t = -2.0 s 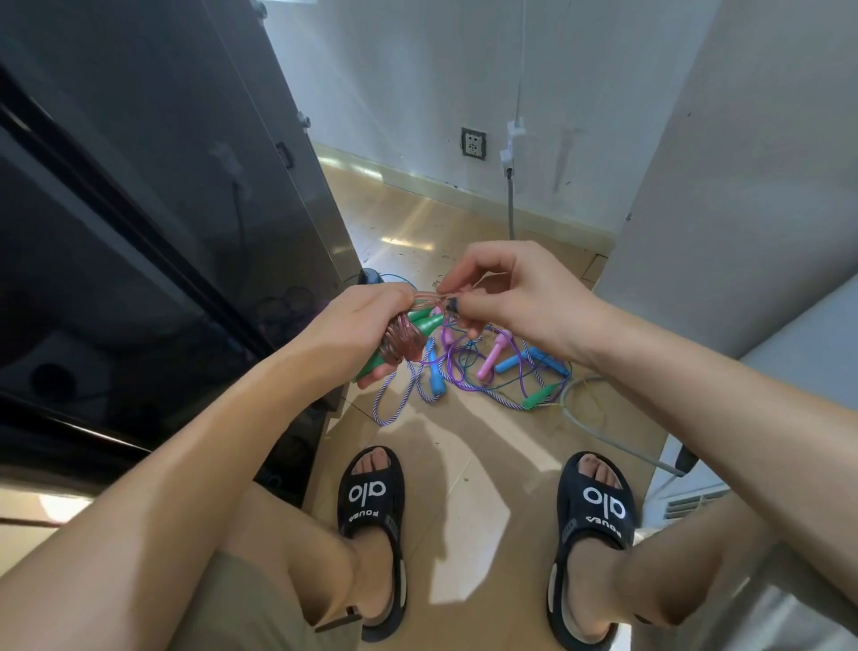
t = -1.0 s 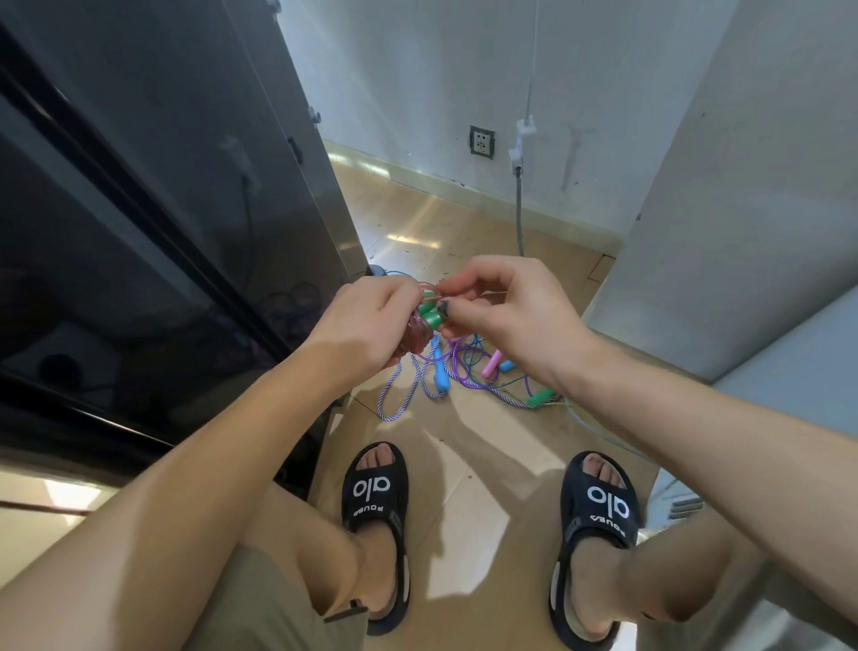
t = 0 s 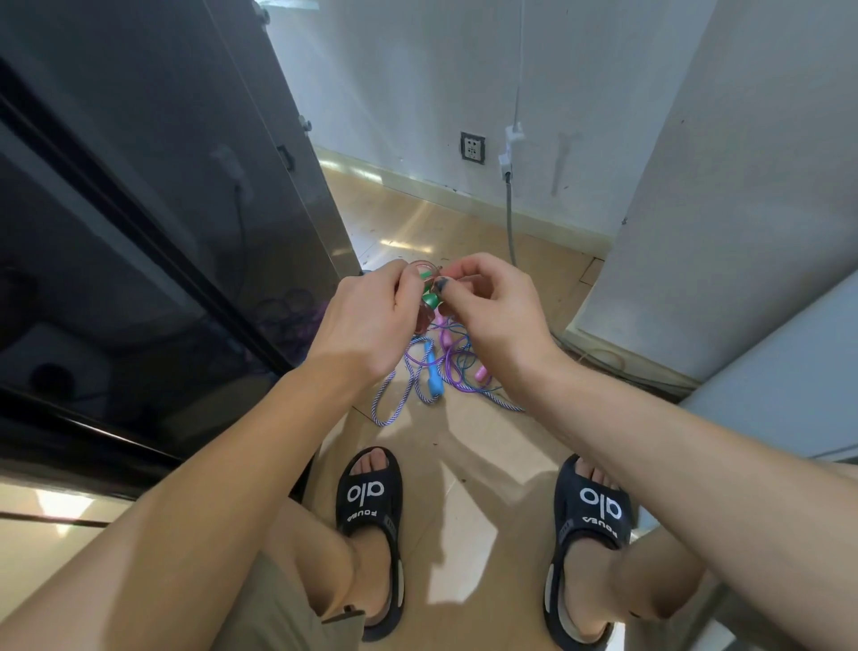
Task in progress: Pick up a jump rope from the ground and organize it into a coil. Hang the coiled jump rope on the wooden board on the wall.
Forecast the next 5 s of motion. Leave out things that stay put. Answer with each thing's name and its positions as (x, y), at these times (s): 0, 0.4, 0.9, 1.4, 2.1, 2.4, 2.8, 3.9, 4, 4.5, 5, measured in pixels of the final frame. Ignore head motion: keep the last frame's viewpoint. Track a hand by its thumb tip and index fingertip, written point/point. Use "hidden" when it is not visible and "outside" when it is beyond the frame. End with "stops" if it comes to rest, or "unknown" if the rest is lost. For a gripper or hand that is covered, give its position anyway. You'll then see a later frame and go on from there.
red jump rope with green handles: (428, 299) (434, 282) (419, 299) (406, 307) (434, 264) (438, 206) outside hidden hidden outside outside
left hand: (414, 263)/(411, 306) (409, 255)/(408, 296) (397, 264)/(404, 305) (394, 268)/(390, 312) (452, 260)/(451, 261) (452, 211)/(449, 216) outside unknown
right hand: (446, 284)/(440, 284) (448, 270)/(448, 255) (440, 295)/(437, 282) (424, 295)/(438, 321) (447, 192)/(447, 224) (437, 138)/(435, 162) outside unknown

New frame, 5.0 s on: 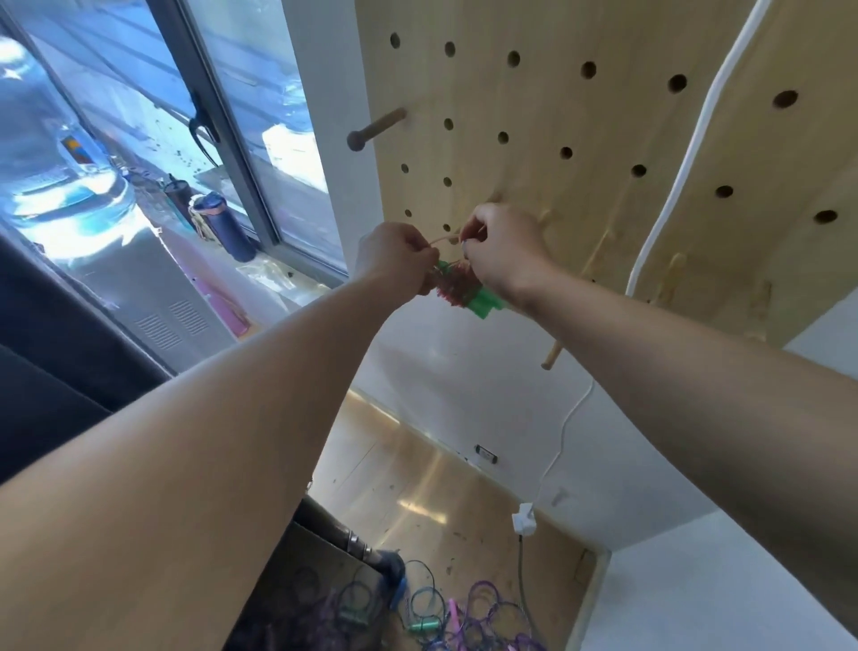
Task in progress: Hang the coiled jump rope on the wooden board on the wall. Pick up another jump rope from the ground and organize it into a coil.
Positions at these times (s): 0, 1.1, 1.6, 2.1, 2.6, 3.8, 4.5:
red jump rope with green handles: (461, 285) (480, 242) (491, 248) (521, 282) hidden hidden hidden
teal jump rope with green handles: (429, 617) (429, 617) (429, 617) (429, 617) (429, 617) (471, 621) outside
left hand: (432, 249)/(432, 256) (477, 205)/(484, 207) (462, 224)/(453, 218) (494, 407)/(477, 379) (487, 639)/(484, 606) outside outside
right hand: (471, 234)/(461, 237) (498, 200)/(501, 199) (509, 203)/(507, 203) (519, 369)/(513, 366) (528, 624)/(522, 620) outside outside

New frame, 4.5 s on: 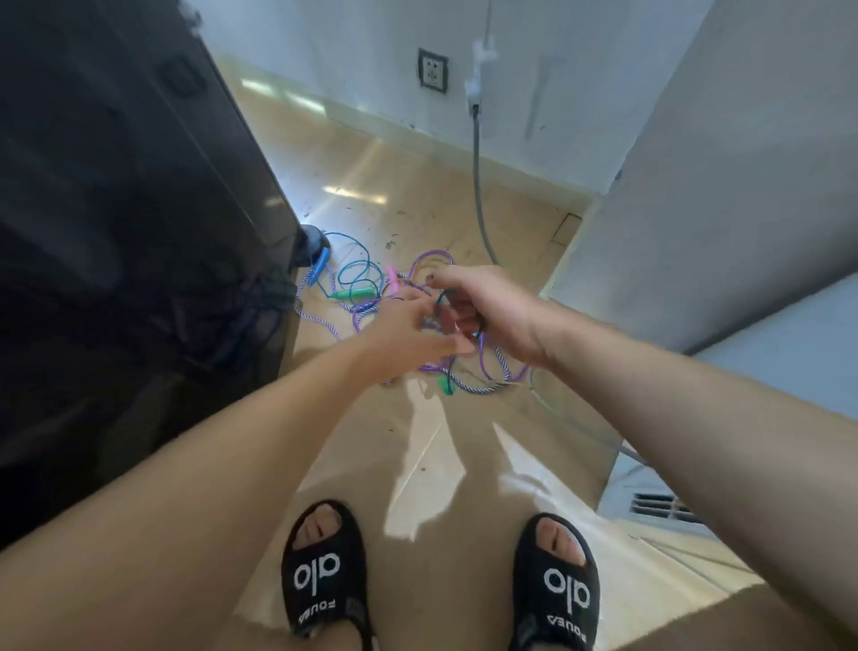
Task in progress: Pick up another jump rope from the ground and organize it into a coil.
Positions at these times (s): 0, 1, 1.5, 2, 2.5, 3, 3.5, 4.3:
teal jump rope with green handles: (445, 311) (395, 293) (379, 298) (384, 280) (392, 286) (412, 269) (383, 323) (377, 255)
left hand: (473, 347)/(460, 334) (354, 307)/(314, 318) (362, 310)/(340, 315) (386, 301)/(370, 330) (376, 293)/(385, 337) (396, 331)/(350, 366) (358, 281)/(330, 326) (346, 271)/(290, 318)
right hand: (425, 287)/(446, 301) (455, 285)/(492, 314) (383, 284)/(418, 306) (357, 240)/(366, 299) (385, 245)/(393, 285) (418, 176)/(433, 183) (353, 243)/(394, 280) (424, 204)/(435, 239)

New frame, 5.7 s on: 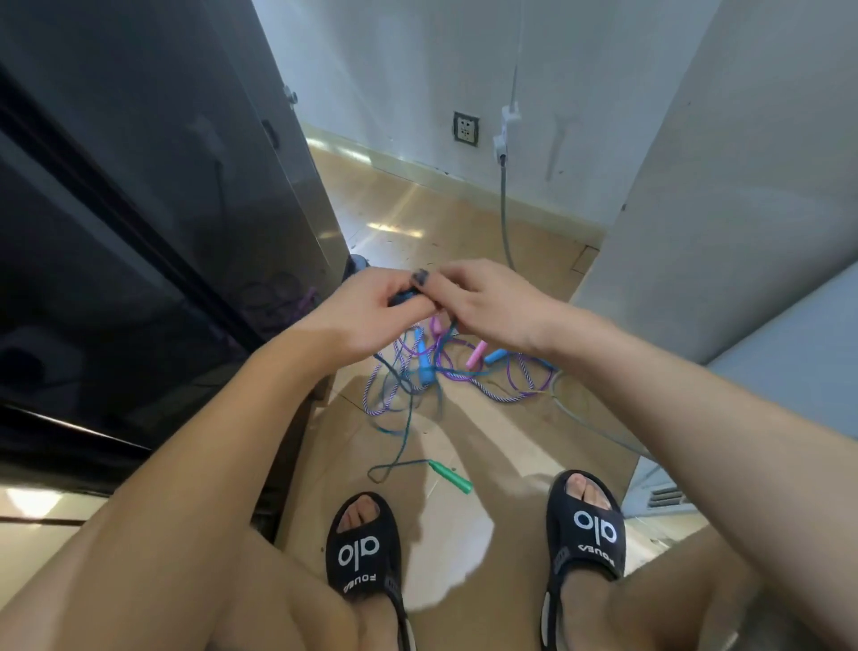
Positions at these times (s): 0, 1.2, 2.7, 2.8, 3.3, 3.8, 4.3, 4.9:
teal jump rope with green handles: (409, 336) (431, 357) (451, 375) (453, 385) (483, 375) (477, 389) (446, 374) (460, 365)
left hand: (440, 305)/(429, 333) (444, 308)/(397, 329) (445, 320)/(408, 334) (446, 320)/(410, 334) (435, 312)/(431, 338) (423, 312)/(412, 336) (426, 312)/(408, 342) (430, 316)/(399, 347)
right hand: (412, 273)/(436, 316) (429, 280)/(450, 309) (447, 297)/(455, 334) (428, 309)/(453, 338) (478, 304)/(498, 318) (460, 310)/(476, 323) (495, 313)/(480, 299) (533, 303)/(537, 317)

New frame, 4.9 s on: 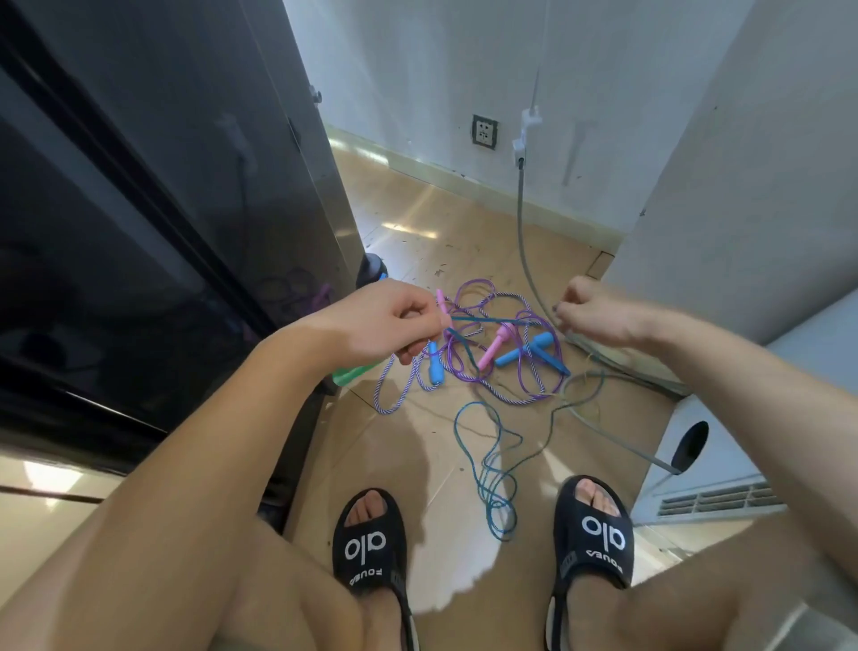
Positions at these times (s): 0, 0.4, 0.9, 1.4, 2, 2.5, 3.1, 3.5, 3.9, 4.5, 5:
teal jump rope with green handles: (476, 362) (487, 384) (467, 337) (465, 331) (465, 321) (461, 313) (449, 289) (439, 294) (453, 348) (497, 359) (445, 279)
left hand: (450, 312)/(418, 342) (469, 323)/(444, 339) (468, 349)/(451, 338) (446, 342)/(443, 341) (443, 332)/(433, 329) (458, 324)/(428, 323) (456, 317)/(419, 329) (420, 314)/(405, 320) (454, 355)/(422, 332) (506, 369)/(466, 366) (450, 277)/(447, 280)
right hand: (550, 304)/(554, 319) (453, 300)/(468, 321) (455, 302)/(465, 322) (456, 296)/(459, 312) (462, 291)/(465, 317) (458, 280)/(470, 301) (483, 247)/(493, 283) (444, 338)/(459, 349) (453, 349)/(477, 354) (452, 297)/(474, 307) (459, 296)/(458, 334)

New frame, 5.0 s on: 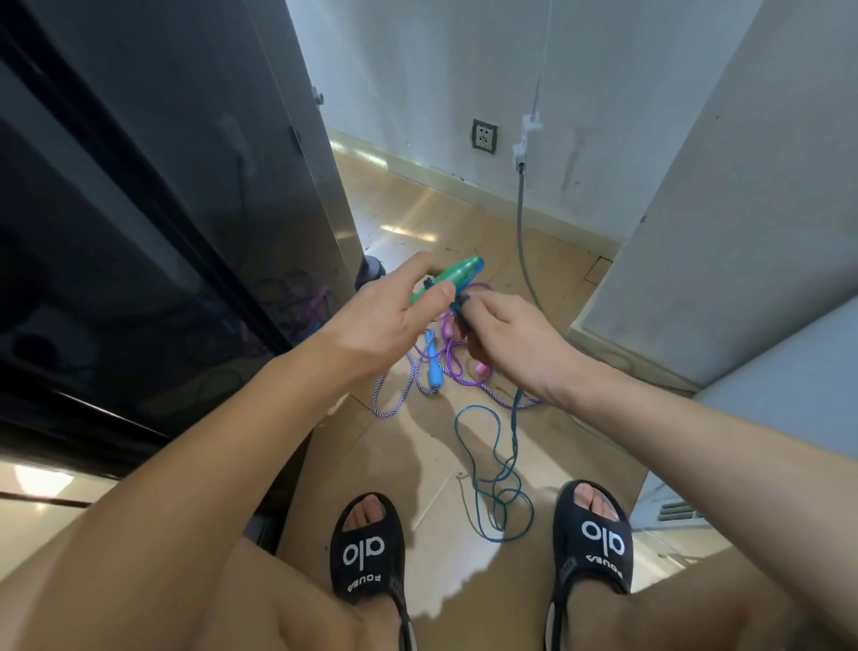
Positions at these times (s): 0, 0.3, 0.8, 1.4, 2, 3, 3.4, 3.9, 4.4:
teal jump rope with green handles: (450, 283) (430, 306) (456, 325) (471, 325) (493, 310) (495, 351) (450, 285) (448, 347) (467, 350)
left hand: (456, 281)/(452, 285) (438, 314)/(417, 309) (441, 330)/(416, 338) (457, 336)/(445, 296) (481, 333)/(483, 303) (475, 359)/(459, 347) (440, 306)/(435, 288) (419, 348)/(412, 336) (446, 363)/(429, 358)
right hand: (463, 300)/(462, 339) (454, 297)/(467, 329) (440, 297)/(463, 322) (438, 283)/(469, 315) (472, 326)/(480, 347) (443, 297)/(499, 320) (456, 310)/(473, 366) (429, 281)/(465, 311) (448, 275)/(477, 315)

